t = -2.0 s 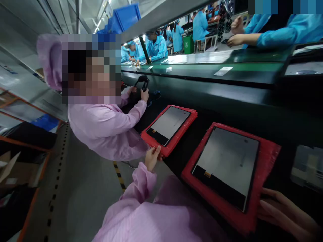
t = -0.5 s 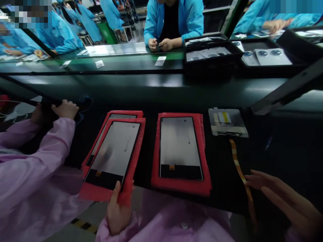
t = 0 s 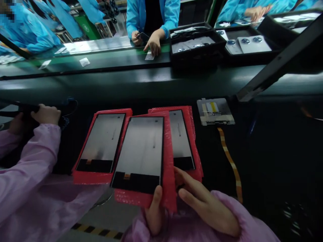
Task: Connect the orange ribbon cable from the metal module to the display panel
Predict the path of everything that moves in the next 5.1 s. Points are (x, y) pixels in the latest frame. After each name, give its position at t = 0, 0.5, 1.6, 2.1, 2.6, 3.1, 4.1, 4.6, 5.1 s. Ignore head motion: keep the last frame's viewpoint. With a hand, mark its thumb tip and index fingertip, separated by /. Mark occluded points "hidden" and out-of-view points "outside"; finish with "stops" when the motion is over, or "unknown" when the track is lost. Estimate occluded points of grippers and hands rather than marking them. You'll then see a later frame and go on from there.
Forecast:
display panel on red bubble wrap: (141, 153) (169, 143) (171, 140) stops
blue pen: (252, 128) (252, 128) (252, 128) (252, 128) (252, 128) (268, 123) (186, 144) (180, 145) (186, 154)
blue pen cap: hidden hidden hidden hidden hidden hidden hidden (174, 145) (166, 135)
left hand: (155, 183)/(157, 172) (170, 179)/(169, 176) (156, 173)/(152, 162) (150, 171)/(151, 160) (152, 170)/(151, 160) (166, 118)/(169, 117) (182, 145)/(185, 139) (184, 152)/(177, 146) (176, 142)/(166, 138)
right hand: (178, 188)/(170, 169) (191, 161)/(193, 151) (190, 162)/(192, 155) (189, 162)/(191, 152) unknown

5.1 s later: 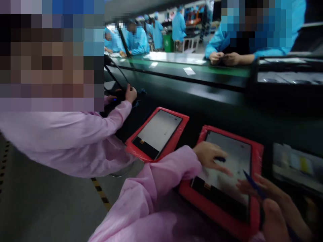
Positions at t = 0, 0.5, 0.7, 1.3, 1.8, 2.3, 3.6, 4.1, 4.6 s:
blue pen: (248, 197) (263, 220) (255, 211) (255, 217) (260, 205) (242, 211) (270, 180) (270, 180) hidden
blue pen cap: (220, 159) (216, 150) (215, 151) (218, 151) (224, 161) hidden hidden hidden hidden
orange ribbon cable: outside outside outside outside outside outside hidden outside (271, 195)
left hand: (233, 174)/(217, 163) (231, 150)/(213, 155) (231, 150)/(213, 156) (232, 151)/(214, 156) (226, 158)/(220, 165) (231, 179)/(220, 182) (216, 144)/(215, 135) (219, 146)/(217, 137) (228, 155)/(229, 147)

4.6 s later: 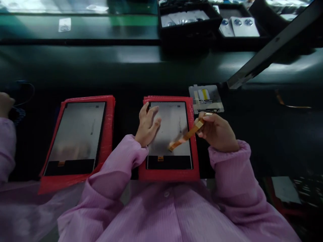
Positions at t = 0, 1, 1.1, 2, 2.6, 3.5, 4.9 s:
orange ribbon cable: (194, 129) (191, 136) (191, 137) (189, 132) (188, 132) (195, 125) (187, 126)
metal module with yellow label: (206, 99) (206, 99) (206, 99) (203, 91) stops
left hand: (160, 119)/(160, 109) (175, 144)/(173, 145) (174, 144)/(173, 145) (175, 143)/(173, 144) (176, 142)/(173, 143) (164, 157)/(148, 134) (174, 160)/(168, 143)
right hand: (203, 117)/(202, 119) (222, 118)/(226, 104) (219, 115)/(223, 99) (211, 105)/(215, 95) (193, 150)/(188, 147) (189, 129)/(190, 136) (182, 136)/(185, 144)

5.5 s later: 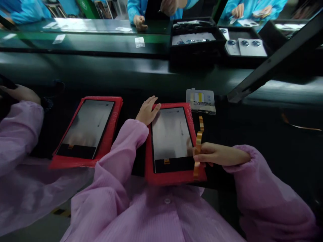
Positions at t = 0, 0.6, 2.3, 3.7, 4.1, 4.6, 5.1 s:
display panel on red bubble wrap: (172, 138) (173, 146) stops
orange ribbon cable: (198, 145) (204, 153) (209, 125) (149, 130) (153, 127) (151, 126) (153, 129)
metal module with yellow label: (201, 101) (201, 101) (212, 70) hidden (143, 96) stops
left hand: (160, 104)/(158, 99) (169, 107)/(171, 112) (191, 61)/(199, 66) unknown
right hand: (192, 158)/(197, 165) (224, 132)/(221, 131) (235, 80)/(233, 75) (146, 141)/(144, 132) (147, 135)/(154, 123) (154, 133)/(152, 131) (152, 136)/(153, 127)

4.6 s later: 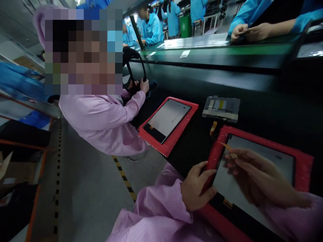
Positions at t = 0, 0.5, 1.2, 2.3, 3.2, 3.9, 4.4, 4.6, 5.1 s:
orange ribbon cable: (226, 146) (229, 149) (207, 156) (235, 154) (229, 157) (224, 155) stops
left hand: (220, 192)/(216, 171) (226, 187)/(224, 180) (227, 190)/(226, 185) (227, 223)/(226, 197) (232, 218)/(228, 202) (230, 221)/(221, 202) (227, 221)/(222, 205) (227, 222)/(222, 205) (227, 218)/(226, 209)
right hand: (235, 157)/(229, 152) (231, 158)/(231, 149) (228, 178)/(222, 168) (233, 184)/(235, 180) (235, 195)/(245, 174) (235, 200)/(236, 182) (237, 201)/(234, 180) (237, 203)/(234, 180) (236, 204)/(231, 180)

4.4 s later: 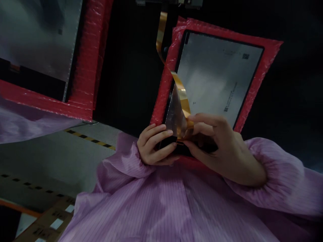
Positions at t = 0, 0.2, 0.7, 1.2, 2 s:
right hand: (189, 141)/(188, 121) (189, 142)/(188, 121) (188, 145)/(183, 124) (187, 144)/(179, 126) (197, 135)/(197, 111)

